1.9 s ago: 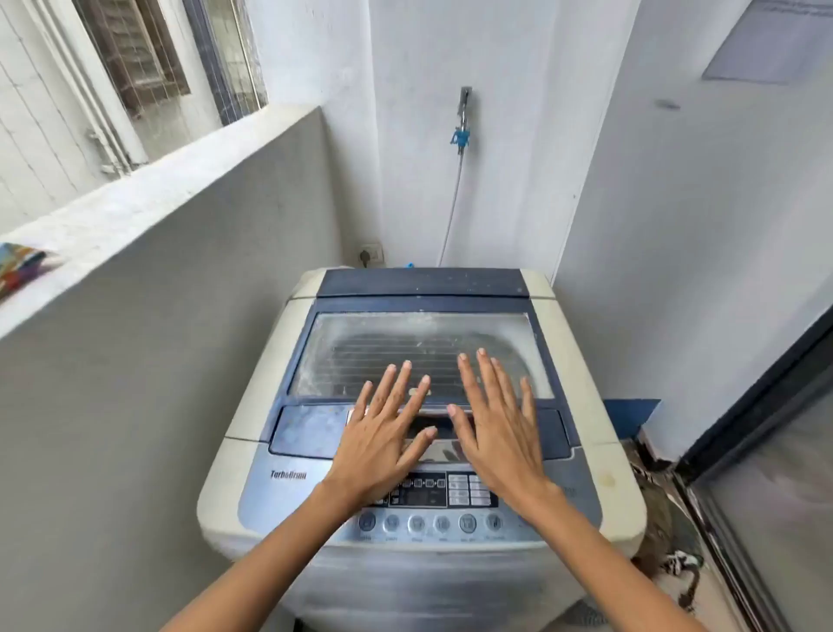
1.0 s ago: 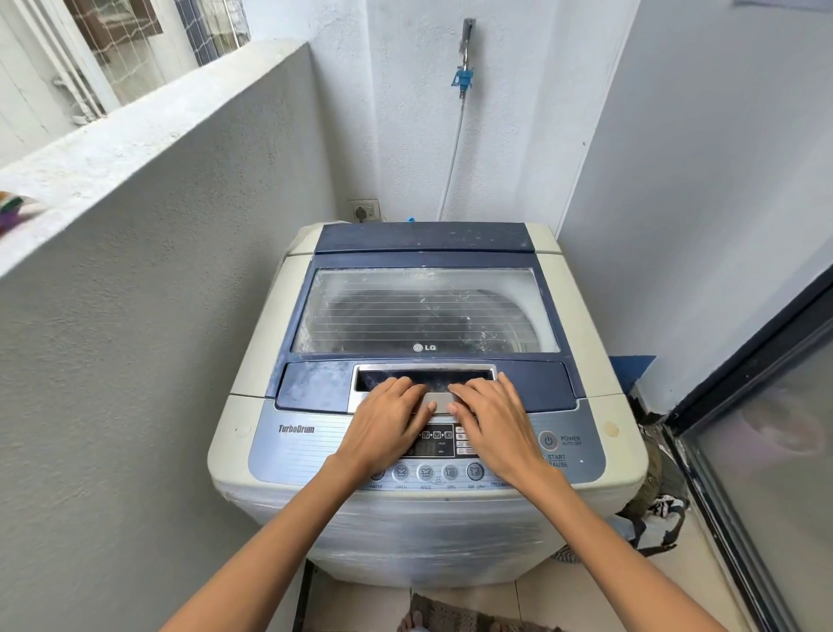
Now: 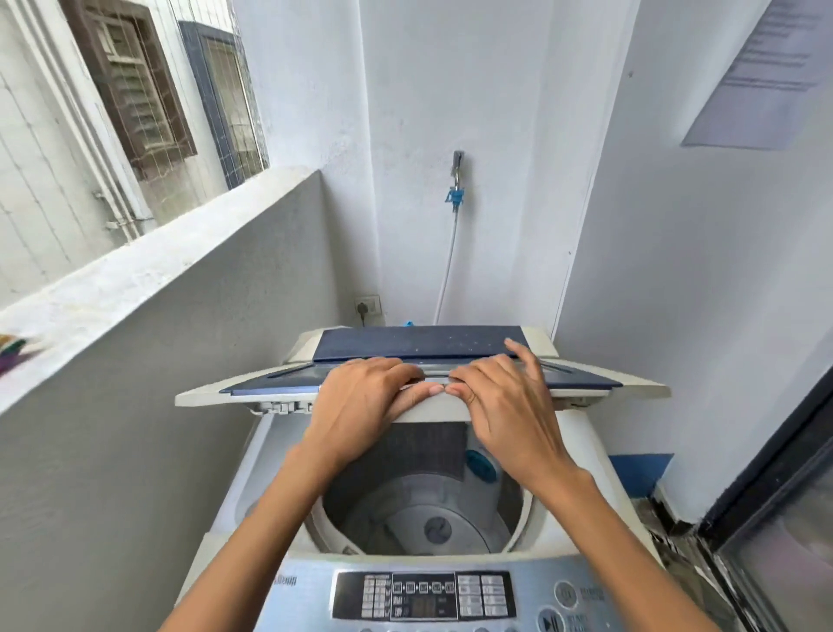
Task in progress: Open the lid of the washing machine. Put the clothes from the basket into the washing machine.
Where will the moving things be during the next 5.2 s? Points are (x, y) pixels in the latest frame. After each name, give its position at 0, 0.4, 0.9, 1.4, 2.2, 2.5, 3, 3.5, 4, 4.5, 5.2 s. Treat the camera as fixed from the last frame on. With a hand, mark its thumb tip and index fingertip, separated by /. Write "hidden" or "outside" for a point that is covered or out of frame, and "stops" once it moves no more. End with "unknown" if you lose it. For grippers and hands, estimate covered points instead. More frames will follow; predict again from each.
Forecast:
washing machine lid: (422, 378) (420, 322) (421, 296) (423, 296) (422, 294) (415, 286) stops
left hand: (441, 378)/(419, 385) (437, 246)/(400, 266) (432, 190)/(390, 207) (431, 180)/(389, 188) (425, 199)/(421, 192) (431, 293)/(422, 268) (462, 547)/(442, 508) (476, 588)/(458, 546) (642, 607)/(604, 556) (768, 624)/(717, 576) (675, 600)/(645, 563)
right hand: (455, 378)/(458, 380) (443, 240)/(445, 256) (435, 180)/(455, 208) (433, 172)/(457, 191) (459, 207)/(457, 188) (462, 288)/(460, 267) (478, 536)/(474, 504) (493, 576)/(488, 541) (655, 595)/(629, 552) (782, 618)/(744, 574) (700, 587)/(681, 555)

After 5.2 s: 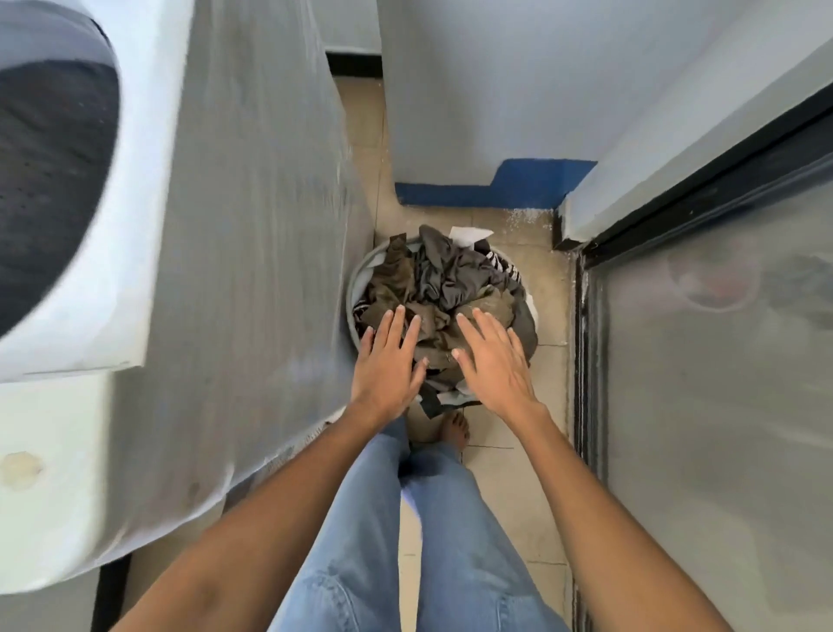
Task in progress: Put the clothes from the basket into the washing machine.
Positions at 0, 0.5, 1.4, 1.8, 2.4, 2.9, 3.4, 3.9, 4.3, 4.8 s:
olive brown garment: (436, 328) (437, 324) (445, 313) (438, 270) hidden outside (25, 166) (60, 162) (127, 245) (127, 245)
left hand: (424, 354)/(415, 312) (422, 332)/(410, 282) (401, 320)/(406, 273) (366, 289)/(375, 220) unknown
right hand: (459, 345)/(462, 308) (449, 358)/(451, 322) (482, 338)/(468, 305) (489, 300)/(475, 243) unknown

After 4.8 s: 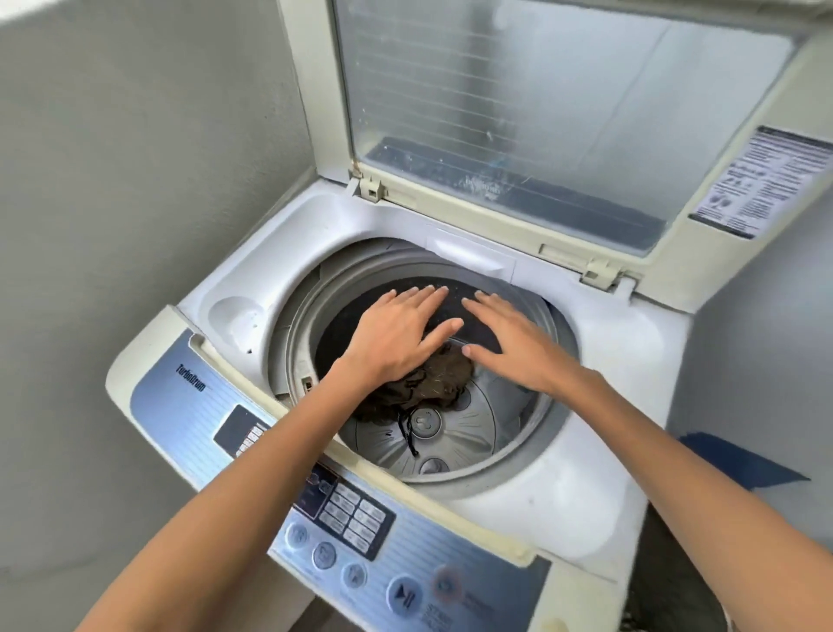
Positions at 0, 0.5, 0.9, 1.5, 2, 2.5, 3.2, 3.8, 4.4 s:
dark grey garment: (638, 571) (638, 571) (638, 571) (638, 571) (634, 553) (675, 526) outside (517, 324) (464, 351)
left hand: (459, 322)/(444, 284) (746, 473)/(689, 376) outside/(808, 487) (643, 588)/(647, 521) (614, 549)/(627, 533) (642, 545)/(660, 509) outside (467, 321)/(479, 285) (450, 332)/(453, 318)
right hand: (461, 344)/(461, 292) (698, 465)/(720, 377) outside (691, 611)/(698, 560) (670, 595)/(654, 567) (715, 574)/(710, 544) outside (538, 317)/(539, 282) (487, 336)/(479, 317)

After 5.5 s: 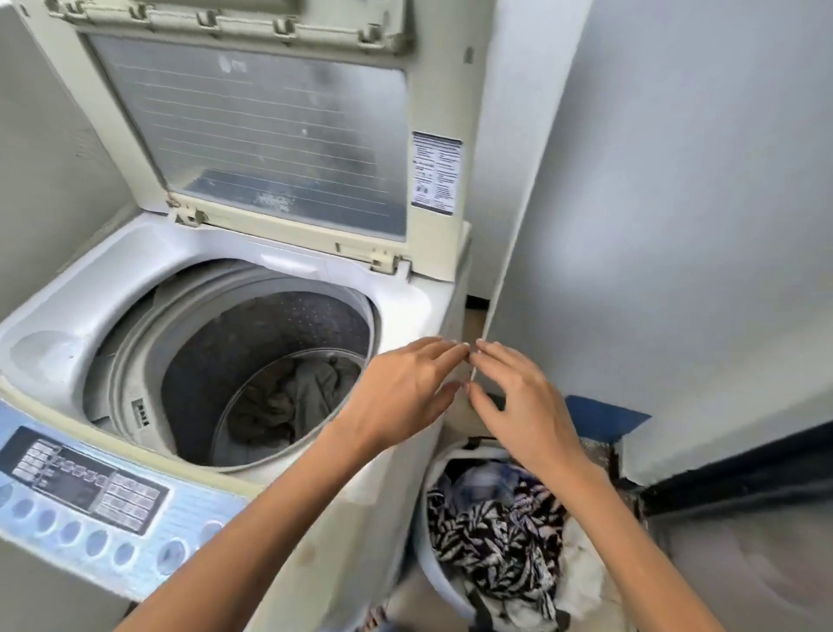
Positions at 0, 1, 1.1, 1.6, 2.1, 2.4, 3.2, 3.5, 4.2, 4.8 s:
black and white leaf-print garment: (497, 541) (497, 541) (518, 542) (507, 542) (516, 516) (521, 473) (307, 249) (210, 294) (237, 391) (369, 394)
left hand: (455, 390)/(463, 355) (500, 578)/(482, 519) (505, 576)/(479, 512) (471, 552)/(482, 517) (481, 523)/(496, 479) (476, 471)/(497, 422) (228, 267)/(269, 172) (143, 314)/(177, 239) (181, 365)/(220, 330) (383, 366)/(391, 319)
right hand: (467, 383)/(465, 346) (538, 561)/(539, 518) (535, 562)/(537, 508) (531, 552)/(517, 524) (551, 532)/(537, 495) (545, 481)/(544, 437) (355, 259)/(356, 202) (251, 290)/(236, 254) (254, 380)/(253, 371) (383, 347)/(387, 320)

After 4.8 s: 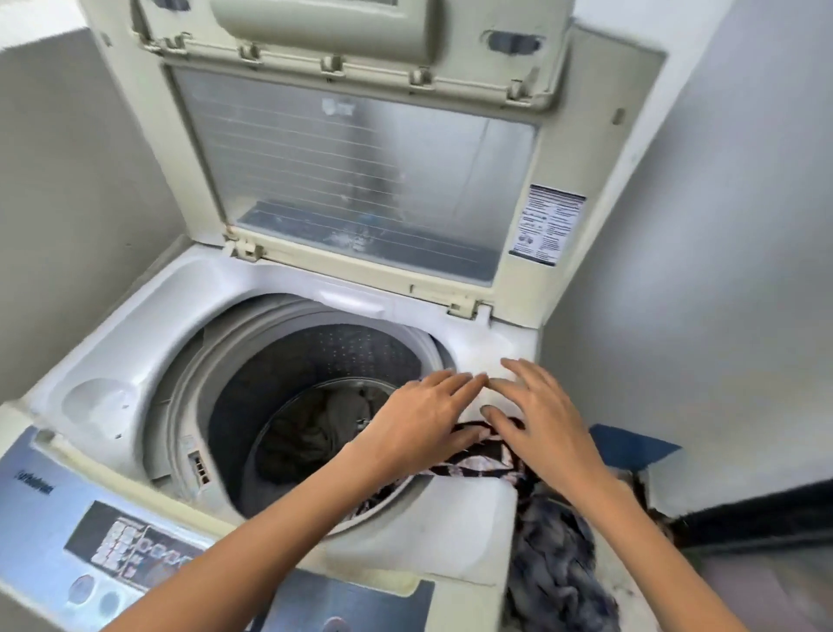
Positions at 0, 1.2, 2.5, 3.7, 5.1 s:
black and white leaf-print garment: (471, 456) (354, 439) (313, 496) stops
blue plaid shirt: (553, 567) (553, 567) (553, 567) (539, 567) (651, 548)
left hand: (488, 426)/(486, 372) (329, 415)/(338, 401) (436, 451)/(447, 397) (541, 596)/(499, 533) (608, 538)/(613, 510)
right hand: (483, 403)/(480, 372) (385, 402)/(361, 385) (477, 412)/(467, 384) (573, 591)/(571, 534) (711, 540)/(707, 508)

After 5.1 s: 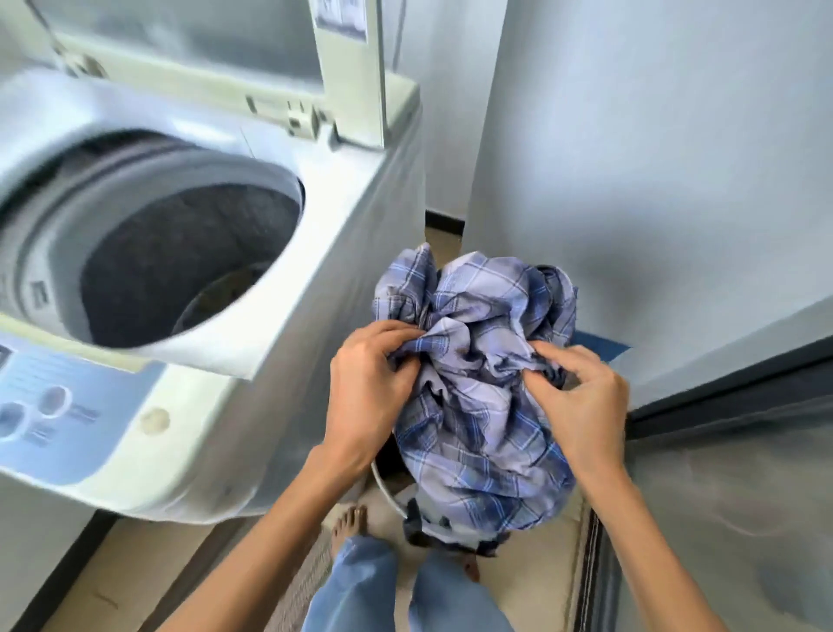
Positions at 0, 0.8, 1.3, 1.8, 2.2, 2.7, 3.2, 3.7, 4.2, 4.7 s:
blue plaid shirt: (479, 384) outside (125, 204) (183, 297) (203, 295) (203, 295) (203, 295) hidden hidden hidden
white garment: (442, 524) (442, 524) (442, 524) (442, 524) (442, 524) (442, 524) (442, 524) (502, 470) (487, 488) (483, 476)
left hand: (410, 360)/(422, 334) outside (19, 164)/(31, 139) (130, 216)/(145, 196) (150, 191)/(164, 156) (288, 207)/(304, 160) (469, 381)/(480, 340) (470, 497)/(462, 455) (461, 513)/(455, 471) (444, 475)/(448, 464)
right hand: (527, 369)/(528, 337) outside (128, 154)/(124, 128) (177, 218)/(182, 205) (171, 198)/(176, 180) (330, 211)/(332, 177) (512, 386)/(513, 353) (504, 476)/(508, 439) (497, 501)/(488, 459) (494, 473)/(491, 458)

